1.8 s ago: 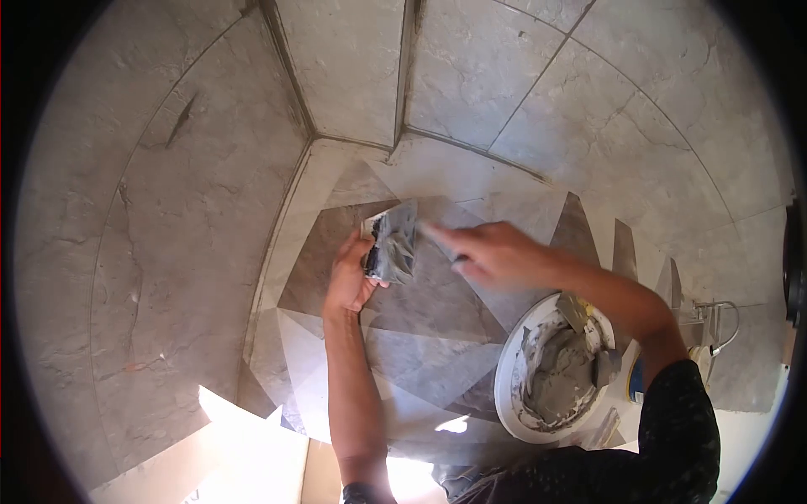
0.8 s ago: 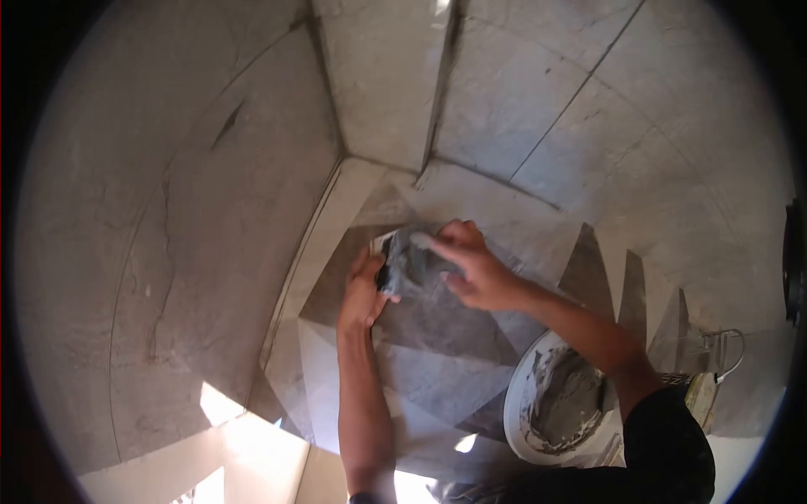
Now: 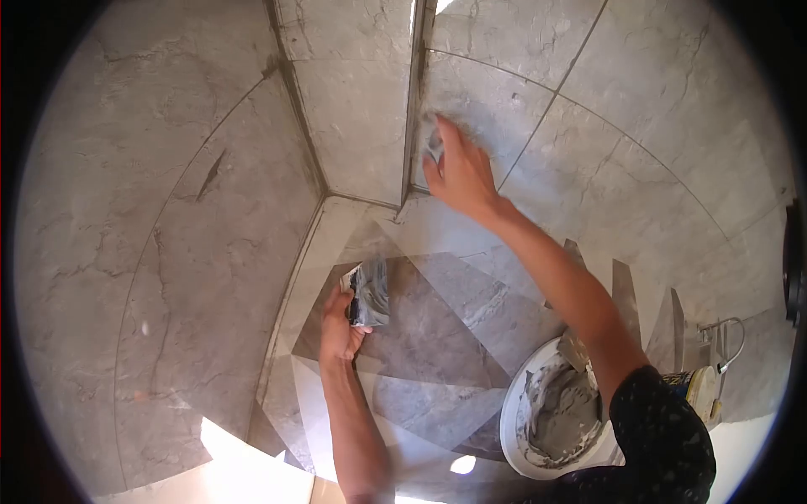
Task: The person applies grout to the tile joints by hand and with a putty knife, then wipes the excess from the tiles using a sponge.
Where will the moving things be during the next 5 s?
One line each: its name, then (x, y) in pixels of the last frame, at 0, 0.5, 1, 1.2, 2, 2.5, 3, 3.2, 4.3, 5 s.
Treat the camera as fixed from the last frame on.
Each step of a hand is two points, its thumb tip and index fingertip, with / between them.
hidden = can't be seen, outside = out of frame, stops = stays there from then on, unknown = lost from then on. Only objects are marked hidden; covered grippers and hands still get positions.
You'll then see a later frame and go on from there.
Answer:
white-handled putty knife: (367, 294) (365, 294) (366, 294) (366, 294) (397, 305) (405, 337) (382, 322) (381, 321) (308, 324) (301, 333)
left hand: (350, 289)/(358, 277) (346, 293)/(357, 276) (347, 289)/(355, 277) (346, 289)/(355, 277) (377, 300)/(387, 292) (384, 320)/(393, 307) (361, 296)/(377, 291) (365, 294)/(381, 291) (296, 313)/(306, 307) (289, 323)/(300, 319)
right hand: (433, 161)/(438, 119) (433, 178)/(427, 125) (433, 167)/(424, 118) (436, 205)/(420, 163) (458, 328)/(427, 273) (466, 345)/(447, 317) (440, 350)/(425, 318) (444, 338)/(434, 314) (414, 171)/(402, 170) (413, 187)/(411, 193)

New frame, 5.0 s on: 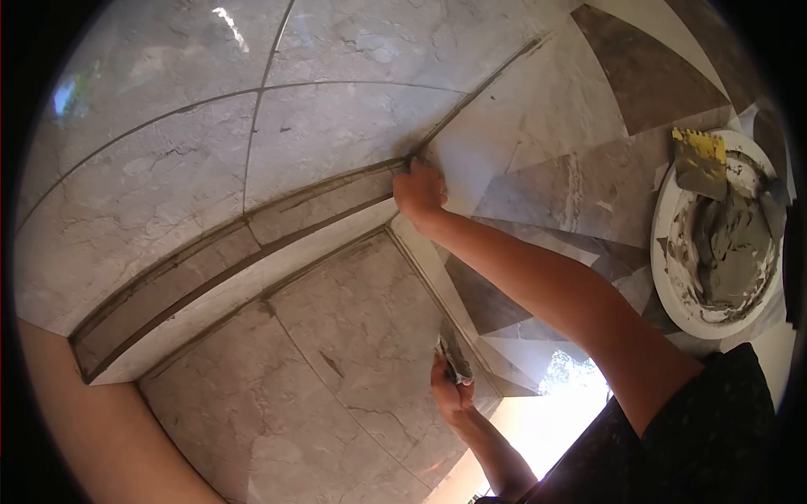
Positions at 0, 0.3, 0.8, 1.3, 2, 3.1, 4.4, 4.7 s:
white-handled putty knife: (454, 353) (452, 352) (451, 357) (446, 363) (409, 366) (400, 380) (406, 345) (415, 334)
left hand: (441, 357)/(446, 345) (440, 358)/(445, 347) (440, 363)/(443, 351) (437, 370)/(440, 357) (391, 368)/(399, 346) (393, 386)/(395, 371) (398, 346)/(410, 326) (389, 340)/(397, 318)
right hand: (401, 179)/(411, 167) (394, 173)/(404, 166) (401, 171)/(405, 164) (307, 216)/(314, 206) (445, 338)/(411, 341) (282, 214)/(232, 219) (462, 336)/(399, 333) (459, 291)/(406, 298)

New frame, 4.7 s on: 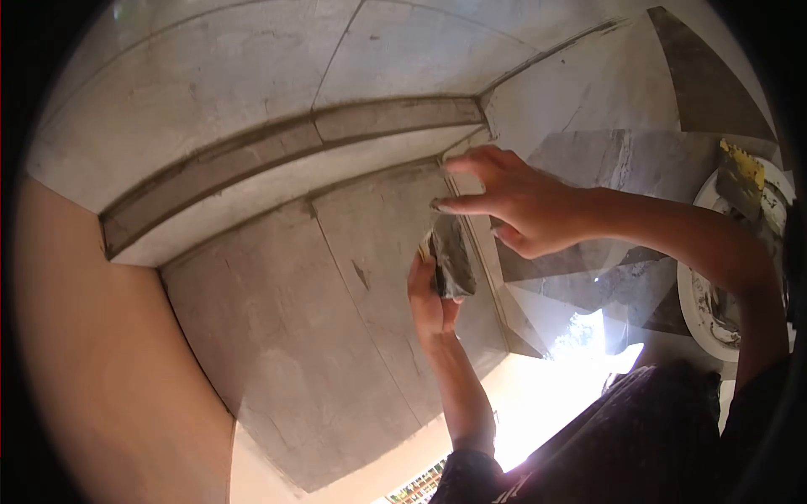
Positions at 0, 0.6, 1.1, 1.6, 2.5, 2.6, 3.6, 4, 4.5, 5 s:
white-handled putty knife: (450, 256) (451, 257) (434, 255) (435, 284) (435, 313) (435, 316) (483, 404) (503, 398) (517, 377) (489, 329)
left hand: (425, 256)/(437, 237) (431, 253)/(443, 235) (421, 260)/(431, 246) (424, 290)/(430, 285) (425, 321)/(429, 315) (426, 324)/(430, 317) (471, 392)/(483, 390) (495, 396)/(503, 396) (502, 382)/(506, 374) (484, 336)/(481, 324)
right hand: (503, 220)/(453, 214) (494, 262)/(462, 255) (481, 225)/(452, 214) (459, 102)/(456, 108) (430, 102)/(454, 99) (404, 107)/(428, 100) (525, 441)/(477, 443) (574, 436)/(512, 451) (547, 408)/(514, 414) (448, 323)/(402, 325)

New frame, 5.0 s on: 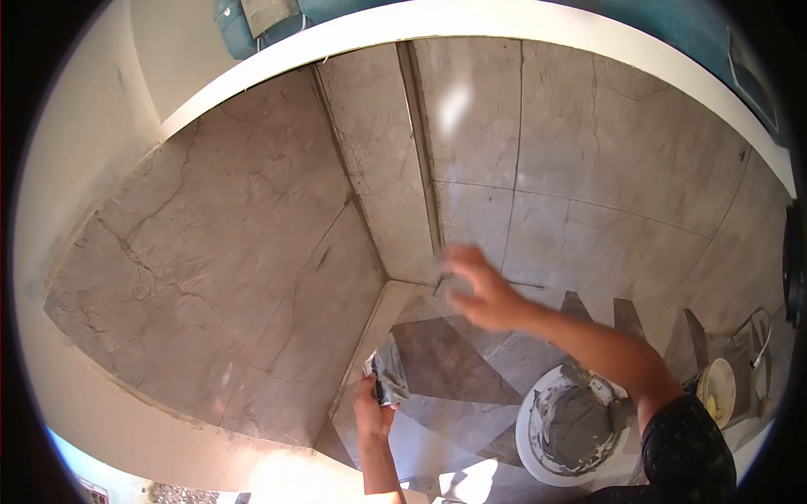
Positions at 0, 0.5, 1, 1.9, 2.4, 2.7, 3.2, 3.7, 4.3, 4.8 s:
white-handled putty knife: (387, 373) (402, 380) (398, 380) (415, 384) (428, 468) (408, 503) (382, 495) (362, 479) (307, 442) (296, 435)
left hand: (377, 377)/(383, 366) (390, 382)/(394, 366) (386, 380)/(390, 363) (401, 388)/(409, 376) (405, 473)/(405, 459) (382, 501)/(392, 499) (365, 496)/(378, 494) (337, 480)/(347, 467) (295, 436)/(304, 436) (284, 430)/(294, 430)
right hand: (459, 292)/(440, 272) (427, 74)/(415, 50) (447, 162)/(432, 144) (459, 316)/(436, 274) (482, 458)/(445, 444) (462, 491)/(421, 492) (422, 501)/(387, 500) (418, 465)/(385, 479) (422, 100)/(434, 85) (408, 52)/(411, 47)

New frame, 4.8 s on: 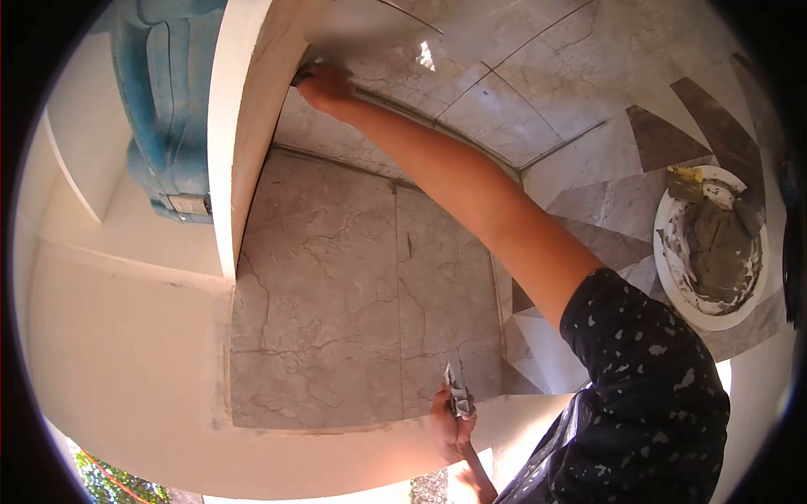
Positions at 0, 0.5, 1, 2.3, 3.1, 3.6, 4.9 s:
white-handled putty knife: (456, 388) (457, 382) (451, 391) (603, 396) (660, 349) (684, 312) (567, 336)
yellow plastic scraper: (685, 183) (685, 183) (685, 183) (685, 183) (682, 168) (736, 285) (645, 317)
left hand: (446, 389)/(452, 385) (446, 386)/(451, 381) (442, 395)/(447, 390) (582, 407)/(591, 391) (639, 360)/(648, 347) (669, 331)/(671, 318) (557, 366)/(555, 348)
right hand: (302, 82)/(302, 74) (298, 91)/(298, 85) (306, 79)/(308, 77) (748, 272)/(739, 244) (693, 176)/(681, 158) (746, 294)/(735, 287) (658, 326)/(643, 311)

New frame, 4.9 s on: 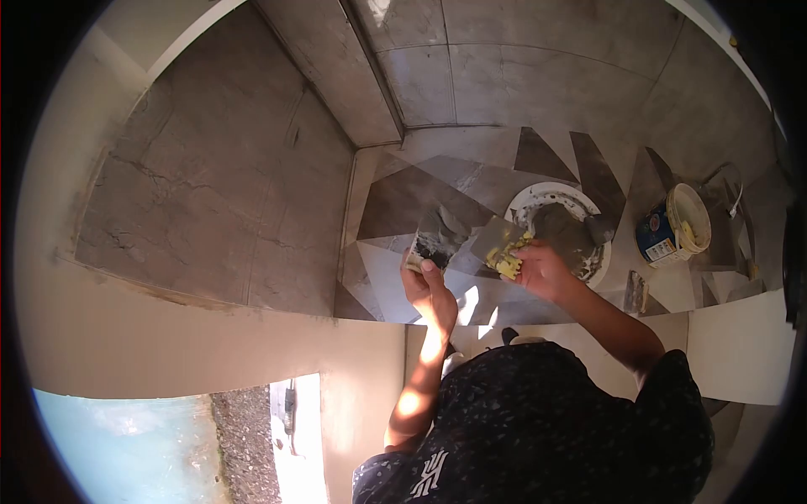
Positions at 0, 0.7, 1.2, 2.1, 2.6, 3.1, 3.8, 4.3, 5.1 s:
white-handled putty knife: (436, 239) (391, 250) (387, 262) (353, 290) (344, 297) (346, 307) (321, 247) (313, 245) (332, 263)
yellow plastic scraper: (502, 247) (420, 236) (423, 217) (188, 73) (186, 83) (187, 83) (307, 151) (324, 151) (236, 28)
left hand: (425, 262)/(420, 251) (374, 259)/(379, 248) (371, 270)/(371, 256) (339, 298)/(336, 282) (330, 305)/(329, 289) (331, 316)/(332, 301) (310, 256)/(311, 240) (306, 246)/(302, 230) (315, 272)/(316, 257)
right hand: (516, 250)/(503, 239) (444, 239)/(420, 228) (444, 220)/(426, 221) (205, 80)/(195, 72) (219, 77)/(191, 79) (220, 75)/(196, 76) (322, 133)/(302, 141) (334, 142)/(320, 144) (258, 30)/(239, 25)

